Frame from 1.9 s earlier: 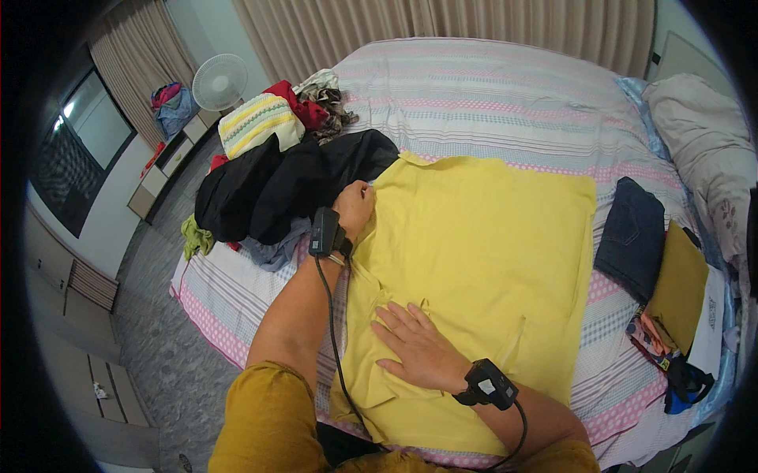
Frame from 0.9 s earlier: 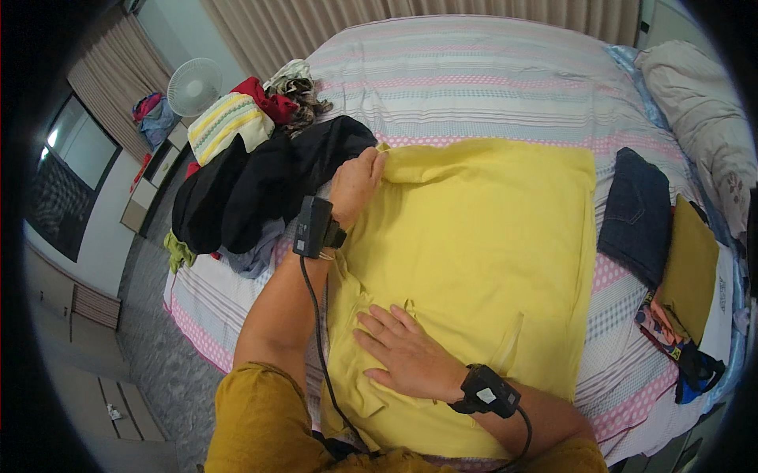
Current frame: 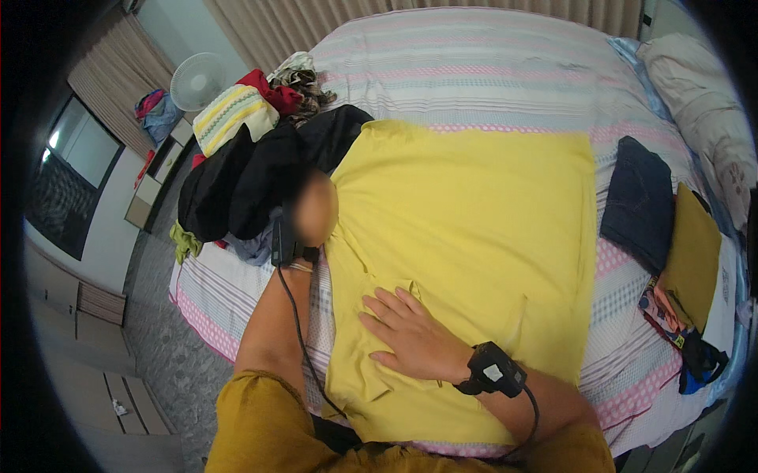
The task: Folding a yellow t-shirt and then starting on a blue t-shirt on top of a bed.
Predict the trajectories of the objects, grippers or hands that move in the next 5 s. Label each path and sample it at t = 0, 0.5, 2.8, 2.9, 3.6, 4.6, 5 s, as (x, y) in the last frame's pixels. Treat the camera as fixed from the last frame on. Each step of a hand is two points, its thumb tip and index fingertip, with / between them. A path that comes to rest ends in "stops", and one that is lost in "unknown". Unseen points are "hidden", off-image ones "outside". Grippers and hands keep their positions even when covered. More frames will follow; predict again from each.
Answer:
yellow t-shirt: (464, 260) (470, 274) (456, 290) (455, 289) (469, 296) (449, 278) (461, 292)
left hand: (331, 189)/(322, 183) (377, 325)/(374, 285) (370, 263)/(346, 232) (370, 263)/(347, 232) (369, 258)/(353, 234) (350, 252)/(341, 256) (342, 252)/(332, 242)
right hand: (372, 357)/(363, 316) (376, 342)/(380, 294) (389, 161)/(391, 140) (386, 160)/(390, 143) (436, 167)/(452, 166) (383, 126)/(389, 122) (420, 209)/(421, 179)

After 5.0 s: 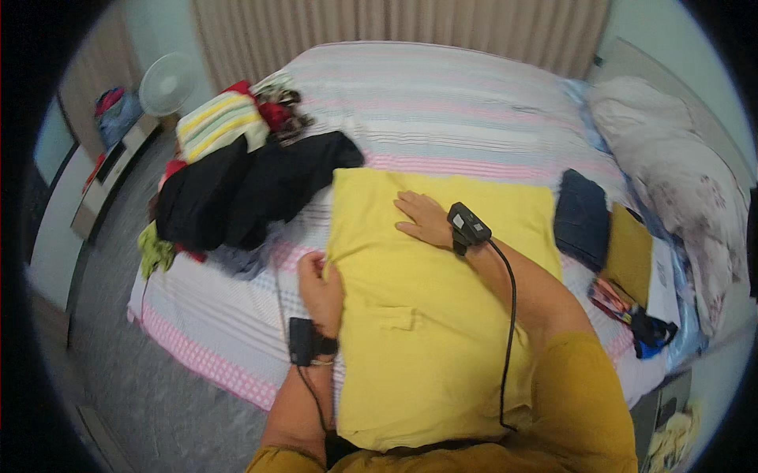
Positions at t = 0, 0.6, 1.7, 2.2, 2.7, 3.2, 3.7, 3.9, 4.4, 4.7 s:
yellow t-shirt: (432, 302) (441, 301) (453, 319) (452, 316) (455, 322) (454, 312) (445, 295) (441, 298) (445, 300) (452, 326)
left hand: (328, 269)/(318, 259) (325, 267)/(321, 263) (324, 363)/(339, 352) (329, 374)/(345, 357) (346, 386)/(358, 372) (313, 343)/(326, 331) (331, 209)/(323, 206) (340, 198)/(329, 197) (356, 200)/(354, 193) (370, 268)/(374, 247)
right hand: (395, 230)/(394, 203) (537, 201)/(537, 193) (551, 357)/(546, 342) (537, 378)/(531, 359) (540, 391)/(532, 375) (560, 352)/(556, 340) (555, 209)/(555, 203) (543, 200)/(547, 194) (538, 209)/(538, 201) (550, 264)/(544, 254)

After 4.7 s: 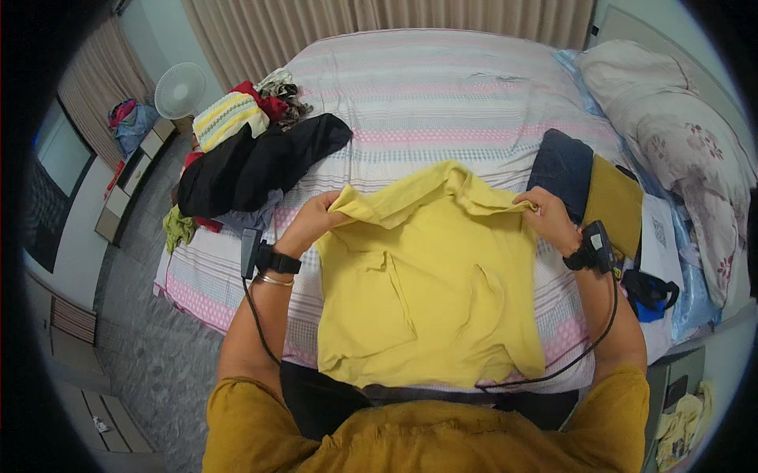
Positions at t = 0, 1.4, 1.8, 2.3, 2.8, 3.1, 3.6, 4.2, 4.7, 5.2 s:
yellow t-shirt: (429, 274) (436, 316) (437, 310) (432, 311) (433, 305) (436, 273) (440, 280) (441, 274) (437, 277) (436, 279)
left hand: (349, 220)/(354, 204) (299, 363)/(311, 349) (310, 257)/(307, 257) (282, 249)/(289, 258) (315, 254)/(314, 244) (300, 207)/(295, 200) (393, 304)/(387, 268) (432, 323)/(429, 287) (314, 273)/(296, 263) (308, 266)/(306, 271)
right hand: (524, 214)/(516, 204) (576, 347)/(571, 347) (565, 262)/(565, 254) (550, 250)/(552, 256) (524, 254)/(528, 245) (543, 227)/(546, 220) (473, 318)/(482, 281) unknown

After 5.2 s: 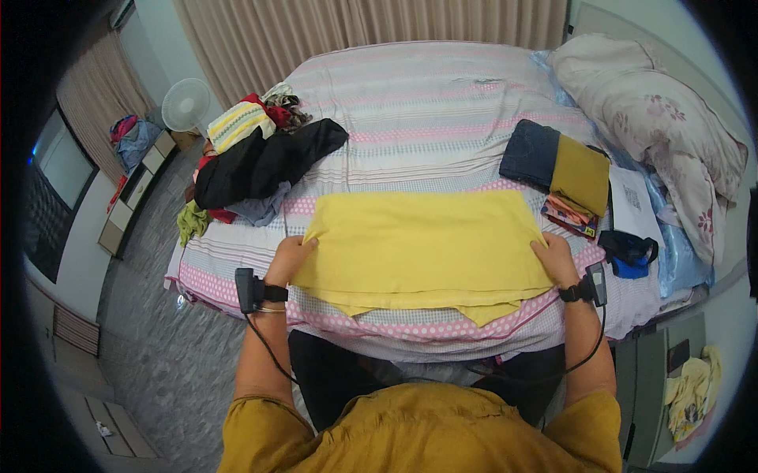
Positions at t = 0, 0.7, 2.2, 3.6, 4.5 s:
yellow t-shirt: (424, 251) (421, 252) (421, 239) (415, 245) (415, 212)
left hand: (312, 245)/(310, 252) (328, 253)/(329, 248) (410, 259)/(412, 245) (418, 263)/(418, 252) (459, 280)/(432, 243)
right hand: (529, 247)/(531, 243) (518, 251)/(519, 220) (438, 264)/(437, 250) (441, 269)/(439, 259) (440, 97)/(429, 83)

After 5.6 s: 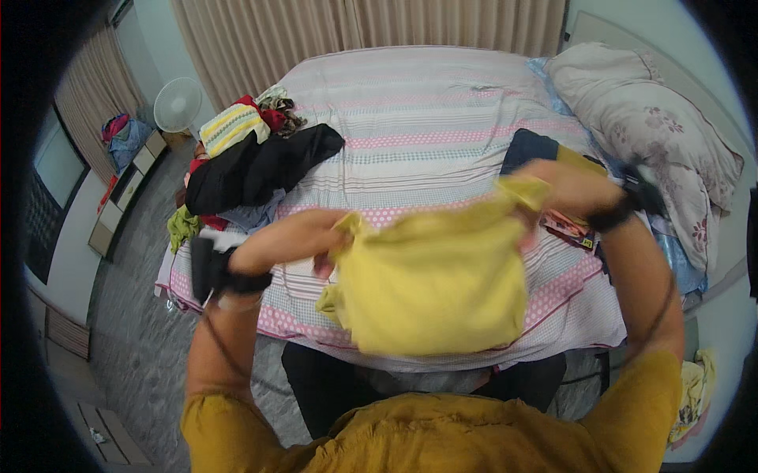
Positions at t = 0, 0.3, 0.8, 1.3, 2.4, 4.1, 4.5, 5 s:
yellow t-shirt: (432, 278) (424, 33) (428, 229) (421, 251) (438, 237) (441, 239) (434, 243) (431, 246)
left hand: (344, 251)/(352, 247) outside (359, 314)/(370, 307) (407, 311)/(409, 286) (416, 303)/(416, 271) (443, 350)/(449, 323) (439, 332)/(445, 319) (437, 328)/(436, 324)
right hand: (514, 225)/(509, 221) outside (490, 306)/(481, 301) (454, 287)/(452, 279) (462, 168)/(480, 154) (472, 172)/(475, 172) (472, 186)/(470, 184) (484, 214)/(459, 138)

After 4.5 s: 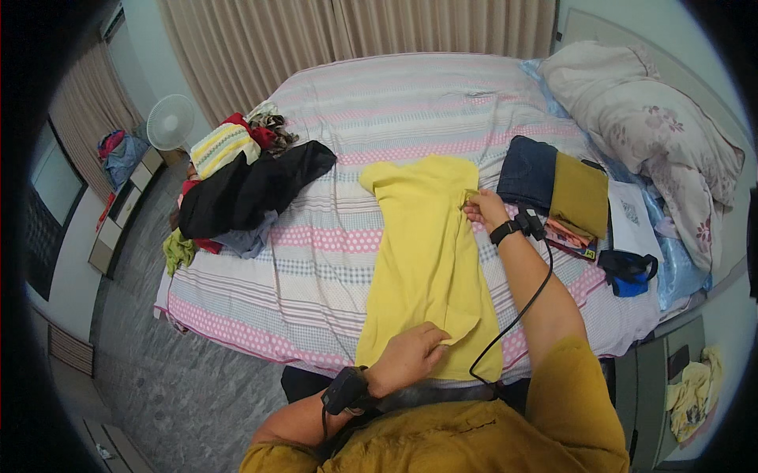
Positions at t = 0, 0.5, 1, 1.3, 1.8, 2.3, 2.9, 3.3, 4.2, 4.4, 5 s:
yellow t-shirt: (426, 266) (423, 269) (425, 265) (432, 260) (422, 266) (422, 269) (428, 264) (425, 245) (421, 266) (424, 267) (427, 269)
left hand: (436, 355)/(442, 341) (434, 351)/(434, 346) (438, 352)/(437, 347) (449, 355)/(451, 343) (447, 267)/(441, 243) (384, 217)/(377, 219) (366, 194)/(356, 187) (361, 164)/(351, 155) (458, 347)/(449, 322) (452, 330)/(445, 309) (464, 347)/(466, 339)
right hand: (464, 199)/(463, 197) (473, 253)/(443, 166) (647, 414)/(595, 139) (634, 378)/(538, 87) (460, 183)/(445, 133) (459, 198)/(463, 200) (471, 198)/(471, 199) (475, 195)/(473, 194) (486, 238)/(485, 232) stops

